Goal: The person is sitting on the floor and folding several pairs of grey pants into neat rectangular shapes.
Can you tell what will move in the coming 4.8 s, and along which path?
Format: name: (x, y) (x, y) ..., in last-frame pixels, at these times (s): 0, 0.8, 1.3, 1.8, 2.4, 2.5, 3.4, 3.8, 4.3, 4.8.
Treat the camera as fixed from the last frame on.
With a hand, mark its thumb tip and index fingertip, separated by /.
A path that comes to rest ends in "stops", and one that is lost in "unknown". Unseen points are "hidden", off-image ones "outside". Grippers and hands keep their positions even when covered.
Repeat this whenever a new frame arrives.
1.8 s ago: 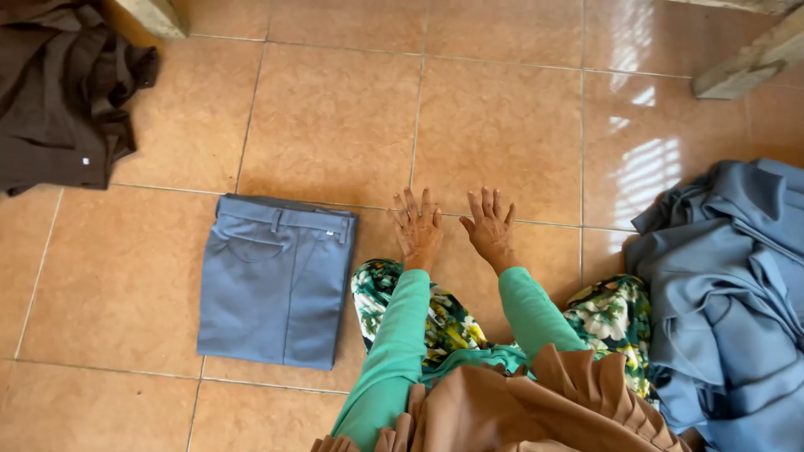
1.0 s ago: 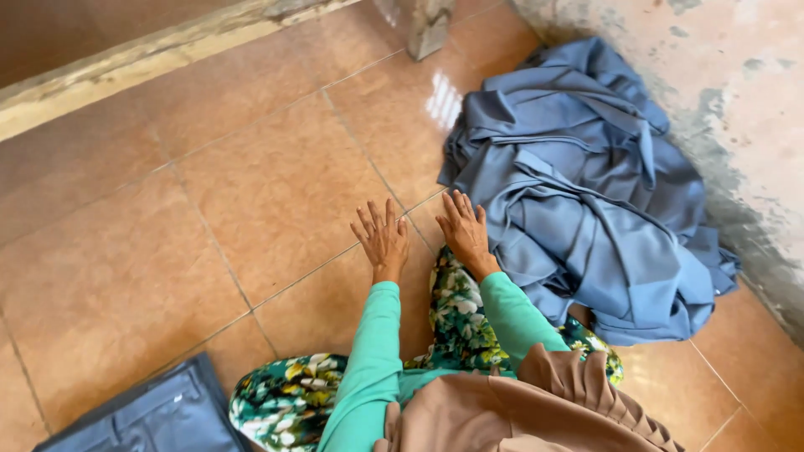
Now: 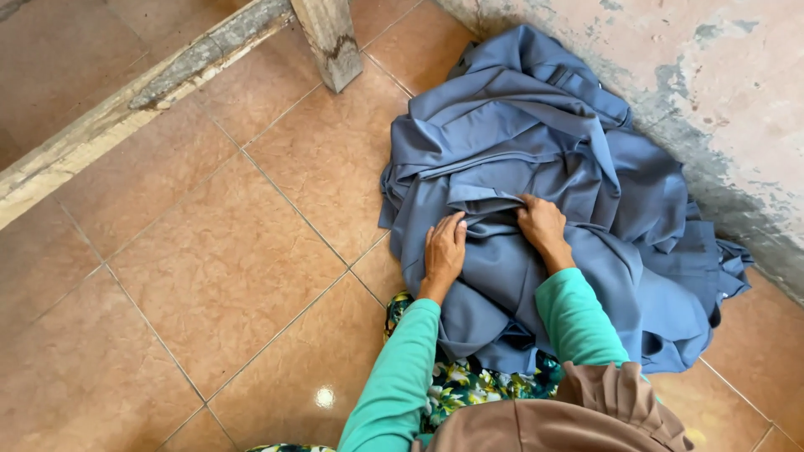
grey-blue pants: (496, 226) (356, 267) (345, 264) (311, 299) (299, 303) (301, 304) (266, 326) (276, 346) (250, 357) (247, 363)
left hand: (464, 224)/(464, 211) (254, 307)/(264, 301) (355, 374)/(351, 375) (244, 403)/(279, 378) (228, 425)/(242, 425) (219, 436)/(232, 436) (155, 409)/(167, 402) outside (209, 422)/(239, 434) outside
right hand: (519, 208)/(516, 200) (341, 341)/(337, 310) (344, 347)/(337, 339) (294, 402)/(292, 402) (287, 358)/(273, 364) (293, 336)/(280, 339) (286, 295)/(286, 299) (308, 391)/(304, 391) (265, 394)/(267, 397) (297, 379)/(284, 378)

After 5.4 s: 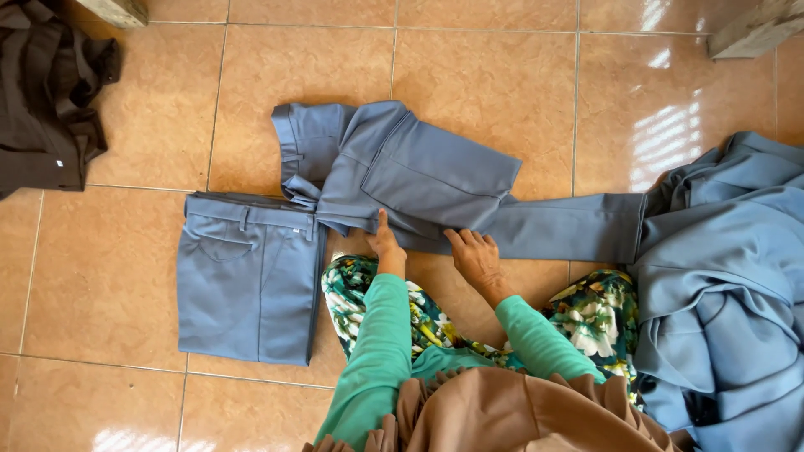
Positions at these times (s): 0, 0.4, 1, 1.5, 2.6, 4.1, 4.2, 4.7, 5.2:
grey-blue pants: (433, 186) (436, 184) (443, 187) (450, 190) (431, 184) (427, 179) stops
left hand: (381, 205)/(367, 228) (393, 206)/(365, 225) (379, 225)/(362, 226) (410, 212)/(379, 222) (312, 198)/(317, 195) (388, 191)/(379, 189) (390, 187)/(382, 187) (390, 209)/(385, 216) (413, 225)/(411, 241)
right hand: (458, 238)/(448, 231) (456, 231)/(447, 210) (539, 200)/(537, 192) (554, 243)/(573, 224) (583, 227)/(591, 236) (559, 240)/(560, 247) (566, 244)/(569, 248) (555, 262)/(567, 262) (536, 239)/(558, 238)

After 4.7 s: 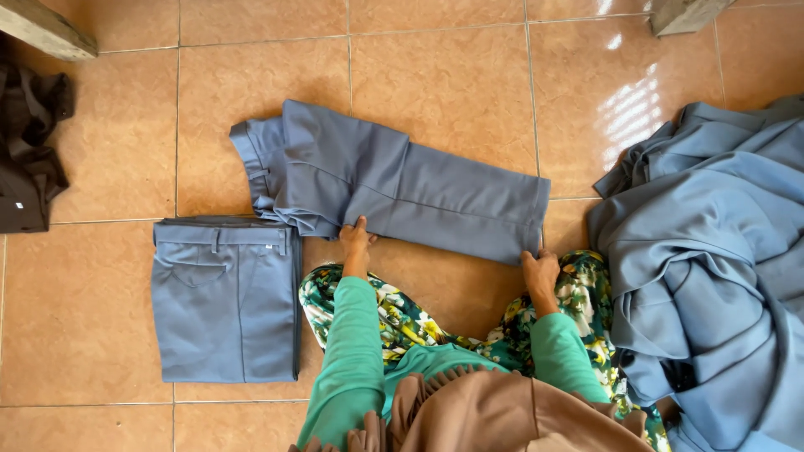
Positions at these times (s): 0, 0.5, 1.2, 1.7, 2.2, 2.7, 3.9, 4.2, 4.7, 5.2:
grey-blue pants: (396, 186) (393, 189) (471, 198) (472, 178) (409, 185) (410, 185) (476, 188) (426, 185) (422, 186) (435, 186)
left hand: (363, 217)/(359, 224) (386, 231)/(387, 246) (440, 210)/(451, 221) (402, 160)/(412, 164) (324, 224)/(313, 228) (391, 234)/(390, 227) (522, 257)/(534, 236) (413, 214)/(415, 214) (414, 223)/(412, 226) (426, 234)/(424, 225)
right hand: (526, 251)/(538, 250) (505, 231)/(526, 228) (711, 247)/(706, 227) (736, 212)/(739, 170) (529, 221)/(550, 199) (535, 217)/(552, 199) (635, 174)/(643, 128) (455, 193)/(469, 154) (542, 223)/(559, 207) (577, 209)/(577, 194)

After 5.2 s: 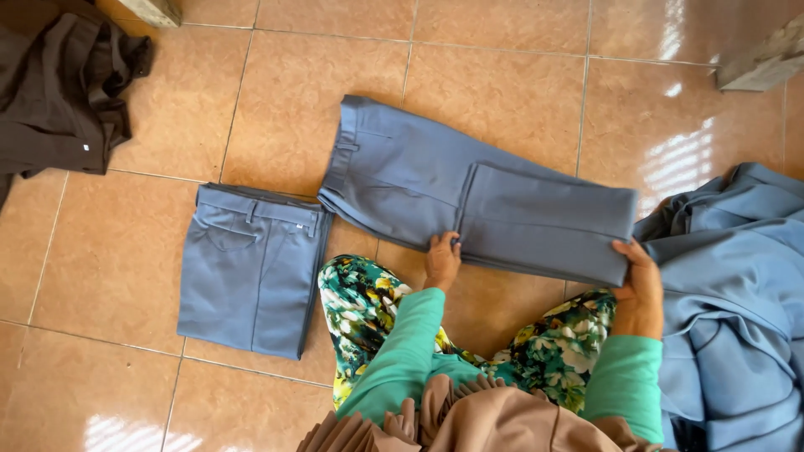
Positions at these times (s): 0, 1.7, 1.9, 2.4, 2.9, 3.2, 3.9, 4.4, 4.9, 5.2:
grey-blue pants: (475, 201) (472, 195) (472, 196) (440, 229) (462, 217) (466, 214) (467, 212) (479, 210) (483, 215) (471, 231)
left hand: (458, 246)/(457, 237) (388, 215)/(388, 218) (415, 227)/(397, 224) (430, 279)/(421, 269) (508, 249)/(503, 237) (470, 287)/(465, 301) (466, 275)/(461, 289) (475, 268)/(463, 278) (477, 267)/(456, 266) (448, 277)/(436, 270)
right hand: (617, 246)/(620, 232) (442, 241)/(456, 213) (462, 274)/(475, 234) (494, 291)/(491, 260) (492, 277)/(510, 267) (523, 245)/(537, 234) (508, 186)/(516, 185) (545, 214)/(560, 211) (541, 231)/(552, 236) (541, 219)/(546, 216)

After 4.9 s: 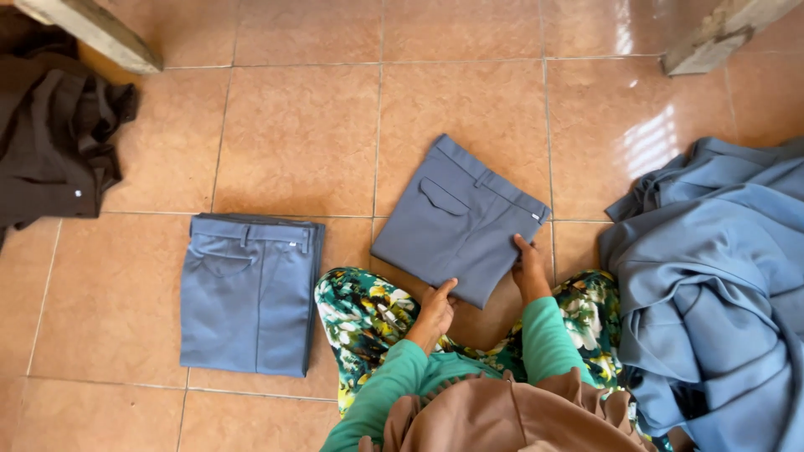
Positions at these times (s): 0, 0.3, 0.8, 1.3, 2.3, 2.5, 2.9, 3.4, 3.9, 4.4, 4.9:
grey-blue pants: (461, 222) (451, 239) (293, 234) (261, 299) (253, 312) stops
grey-blue pants: hidden hidden hidden hidden hidden hidden hidden hidden (774, 393) (774, 393) outside
left hand: (459, 272)/(440, 274) (431, 284)/(420, 280) (249, 317)/(231, 301) (260, 379)/(242, 388) (273, 300)/(244, 287) (279, 297)/(253, 285) (335, 254)/(312, 236) (443, 246)/(427, 221) (621, 273)/(624, 242) (777, 408)/(784, 379) (782, 376)/(760, 351)
right hand: (516, 230)/(529, 234) (515, 220)/(520, 216) (321, 177)/(334, 155) (293, 268)/(310, 240) (286, 292)/(269, 268) (295, 289)/(276, 266) (352, 257)/(351, 228) (472, 250)/(484, 222) (671, 298)/(702, 280) outside (774, 391)/(782, 377)

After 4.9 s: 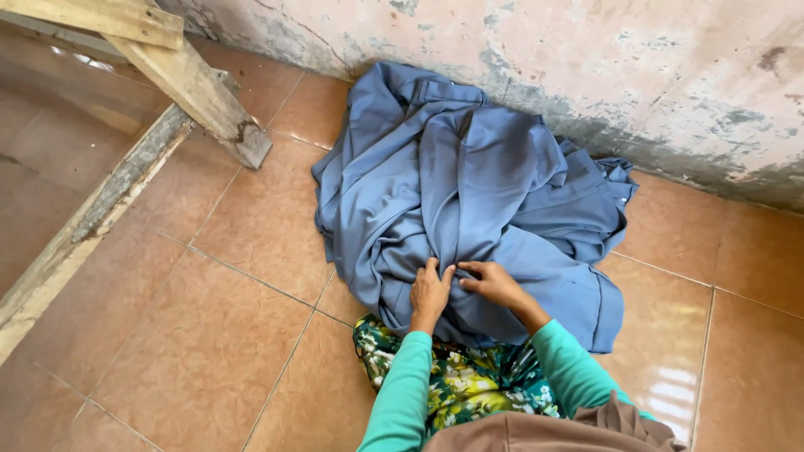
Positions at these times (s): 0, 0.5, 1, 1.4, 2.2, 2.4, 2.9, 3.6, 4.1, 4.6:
grey-blue pants: (465, 239) (453, 236) (434, 224) (442, 231) (455, 264) (470, 265) (462, 272) (477, 275) (468, 268) (450, 259)
left hand: (453, 267)/(439, 265) (419, 218)/(410, 217) (398, 224)/(383, 216) (425, 281)/(421, 258) (436, 299)/(416, 271) (487, 340)/(474, 310) (377, 284)/(372, 279) (391, 264)/(389, 256) (399, 264)/(372, 248) (338, 248)/(348, 244)
right hand: (464, 276)/(460, 262) (463, 270)/(461, 219) (447, 148)/(446, 148) (444, 171)/(466, 157) (469, 289)/(455, 293) (503, 202)/(513, 189) (466, 213)/(459, 188) (470, 223)/(468, 219) (475, 208)/(487, 187) (411, 283)/(382, 258)

